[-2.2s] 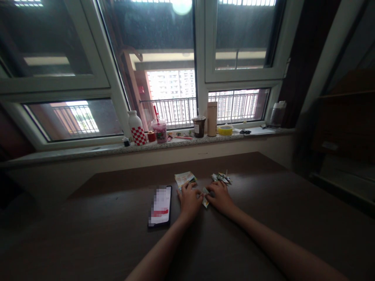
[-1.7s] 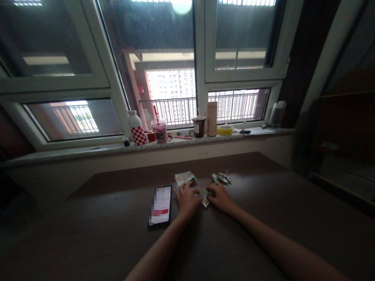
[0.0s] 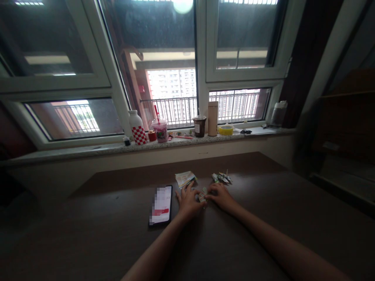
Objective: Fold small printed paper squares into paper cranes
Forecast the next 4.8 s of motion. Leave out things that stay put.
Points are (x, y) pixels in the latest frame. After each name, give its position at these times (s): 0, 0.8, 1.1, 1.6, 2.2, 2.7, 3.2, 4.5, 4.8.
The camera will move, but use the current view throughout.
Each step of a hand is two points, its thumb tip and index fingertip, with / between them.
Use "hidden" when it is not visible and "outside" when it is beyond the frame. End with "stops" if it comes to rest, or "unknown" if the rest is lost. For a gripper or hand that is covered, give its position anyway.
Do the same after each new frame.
left hand: (205, 202)/(202, 196) (207, 204)/(203, 196) (208, 205)/(203, 198) (203, 194)/(205, 192) (202, 192)/(204, 193) (203, 194)/(203, 194) (200, 191)/(201, 190) (200, 193)/(201, 191) (201, 195)/(201, 193)
right hand: (206, 197)/(206, 195) (206, 197)/(208, 196) (207, 194)/(207, 194) (205, 198)/(207, 198) (204, 199)/(207, 199) (205, 196)/(205, 195) (204, 198)/(205, 198) (209, 190)/(209, 191) (207, 194)/(207, 195)

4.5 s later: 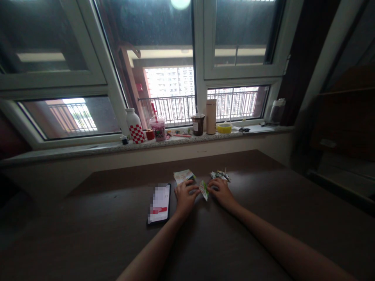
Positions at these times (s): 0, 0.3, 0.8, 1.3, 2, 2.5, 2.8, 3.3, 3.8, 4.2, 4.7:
small printed paper being folded: (204, 190) (203, 195) (202, 197) (203, 198) (203, 195) (203, 200) (206, 202) (207, 201) (207, 200) (206, 197) (204, 198)
left hand: (198, 191)/(199, 189) (199, 193)/(200, 191) (200, 196)/(199, 195) (199, 195)/(199, 195) (199, 196)/(199, 195) (199, 196)/(200, 196) (202, 197)/(203, 197) (203, 196)/(203, 196) (203, 196)/(203, 195) (202, 194)/(202, 194) (200, 193)/(201, 193)
right hand: (207, 188)/(207, 189) (206, 192)/(205, 193) (205, 195)/(204, 194) (205, 194)/(204, 194) (202, 202)/(206, 195) (204, 193)/(206, 194) (203, 193)/(205, 192) (205, 189)/(206, 191) (206, 187)/(207, 192) (208, 184)/(204, 185) (206, 192)/(206, 192)

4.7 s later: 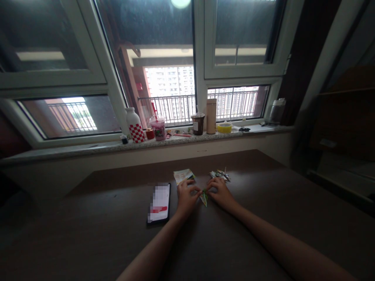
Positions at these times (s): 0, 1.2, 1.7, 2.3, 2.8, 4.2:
right hand: (206, 191)/(206, 191) (206, 196)/(204, 194) (202, 194)/(204, 192) (206, 194)/(204, 192) (206, 197)/(204, 194) (207, 207)/(204, 194)

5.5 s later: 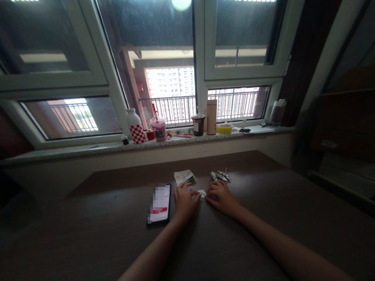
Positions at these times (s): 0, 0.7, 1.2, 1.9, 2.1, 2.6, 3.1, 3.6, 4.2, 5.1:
right hand: (206, 199)/(206, 199) (205, 199)/(203, 193) (205, 198)/(202, 193) (208, 196)/(206, 195) (210, 197)/(206, 198) (208, 197)/(207, 199) (208, 195)/(207, 194) (208, 195)/(206, 194) (207, 192)/(205, 188) (207, 193)/(205, 191)

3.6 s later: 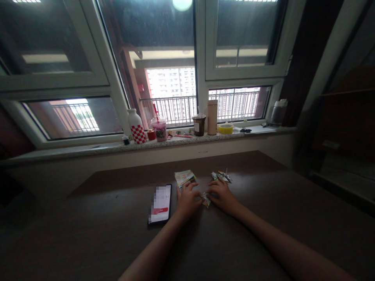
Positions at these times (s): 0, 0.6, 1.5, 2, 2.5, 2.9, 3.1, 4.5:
left hand: (202, 200)/(203, 198) (202, 194)/(203, 195) (202, 196)/(203, 196) (201, 196)/(202, 196) (202, 195)/(203, 196) (206, 200)/(203, 195) (206, 200)/(202, 195) (202, 191)/(203, 193)

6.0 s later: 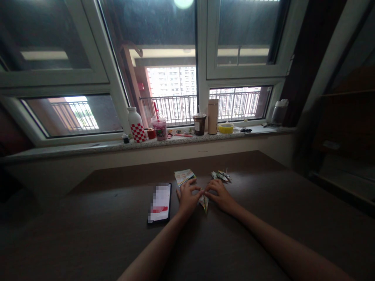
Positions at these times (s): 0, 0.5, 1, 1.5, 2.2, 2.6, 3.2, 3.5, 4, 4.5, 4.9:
small printed paper being folded: (204, 202) (204, 202) (205, 203) (202, 200) (208, 192) (206, 195) (206, 197) (205, 197) (205, 195) (207, 199) (208, 201)
right hand: (204, 192)/(204, 194) (204, 193)/(205, 195) (204, 193)/(205, 194) (205, 198)/(206, 197) (213, 189)/(210, 190) (210, 191)/(208, 192) (209, 194)/(207, 193) (204, 195)/(208, 195) (205, 202)/(208, 195) (205, 194)/(206, 188) (205, 192)/(207, 192)

